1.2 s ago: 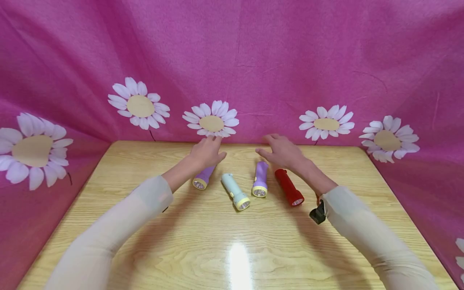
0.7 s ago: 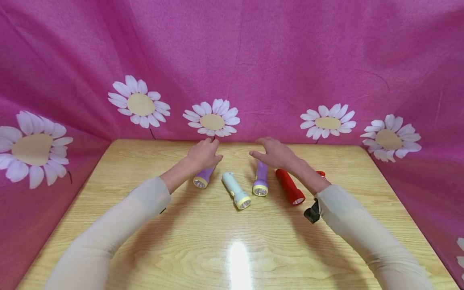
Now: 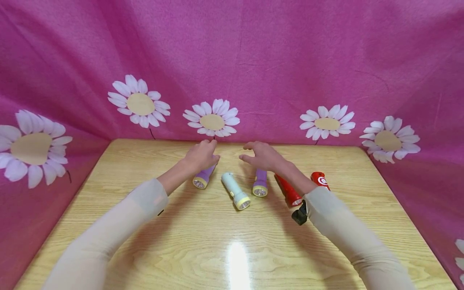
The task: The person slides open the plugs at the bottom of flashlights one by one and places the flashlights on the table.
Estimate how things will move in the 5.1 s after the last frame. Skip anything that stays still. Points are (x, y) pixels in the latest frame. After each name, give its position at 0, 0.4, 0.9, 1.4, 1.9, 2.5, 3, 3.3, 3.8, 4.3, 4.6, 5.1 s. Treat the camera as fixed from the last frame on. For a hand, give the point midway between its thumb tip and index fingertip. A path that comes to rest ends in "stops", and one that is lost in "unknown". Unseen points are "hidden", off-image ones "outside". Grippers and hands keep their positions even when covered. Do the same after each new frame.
left hand: (221, 150) (219, 151) (217, 151) (215, 151) (212, 151) (209, 151) (208, 152) (209, 152) (210, 153) (210, 156) (211, 159) (213, 160)
right hand: (244, 152) (240, 152) (233, 151) (229, 150) (223, 151) (217, 155) (216, 159) (214, 162) stops

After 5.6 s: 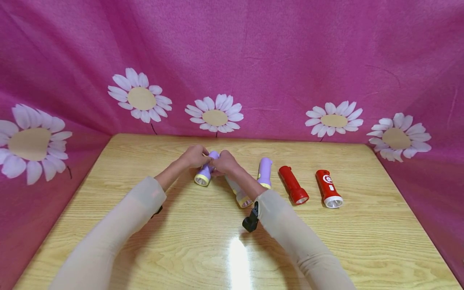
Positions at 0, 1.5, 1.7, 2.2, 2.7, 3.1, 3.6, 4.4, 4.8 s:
purple flashlight with yellow rim: (207, 168) (206, 159) (207, 159) (206, 158) stops
left hand: (215, 158) (212, 148) stops
right hand: (217, 163) (216, 152) (215, 153) (213, 152) (214, 151) stops

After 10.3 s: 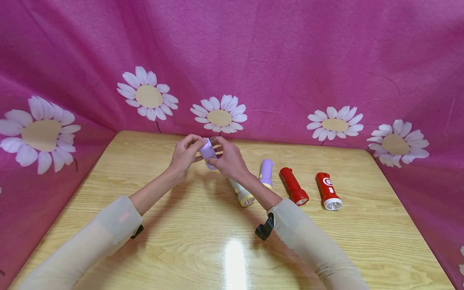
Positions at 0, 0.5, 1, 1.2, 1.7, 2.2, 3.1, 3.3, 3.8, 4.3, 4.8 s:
purple flashlight with yellow rim: (209, 153) (210, 154) (210, 155) (210, 156) (208, 156) (207, 158) (205, 164) (204, 166) (203, 171) (200, 174) (199, 177)
left hand: (209, 141) (211, 142) (213, 145) (212, 145) (212, 144) (211, 144) (211, 152) (210, 154) (208, 159) (207, 163) (205, 165)
right hand: (212, 152) (212, 151) (213, 150) (213, 151) (213, 151) (213, 152) (210, 158) (210, 160) (208, 164) (208, 166) (206, 171)

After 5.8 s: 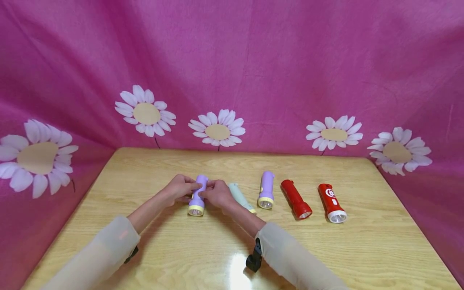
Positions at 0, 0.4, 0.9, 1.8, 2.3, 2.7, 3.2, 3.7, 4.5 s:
right hand: (205, 188) (205, 189) (205, 189) (207, 187) (215, 177) (227, 177) (237, 178) (241, 188) (241, 195)

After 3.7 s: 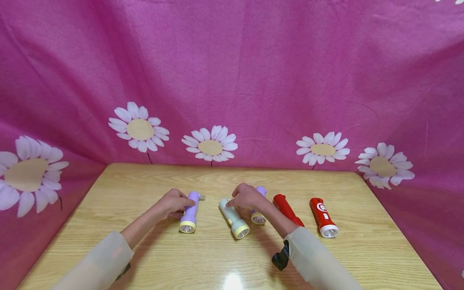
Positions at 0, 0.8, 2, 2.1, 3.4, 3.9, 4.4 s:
pale green flashlight with yellow rim: (233, 218) (234, 219) (233, 211) (232, 209) (226, 200) (224, 199) (222, 198)
left hand: (196, 202) (197, 201) (196, 200) (196, 199) (213, 182) (223, 184) (223, 182)
right hand: (233, 201) (234, 209) (233, 203) (231, 201) (225, 192) (223, 190) (222, 188)

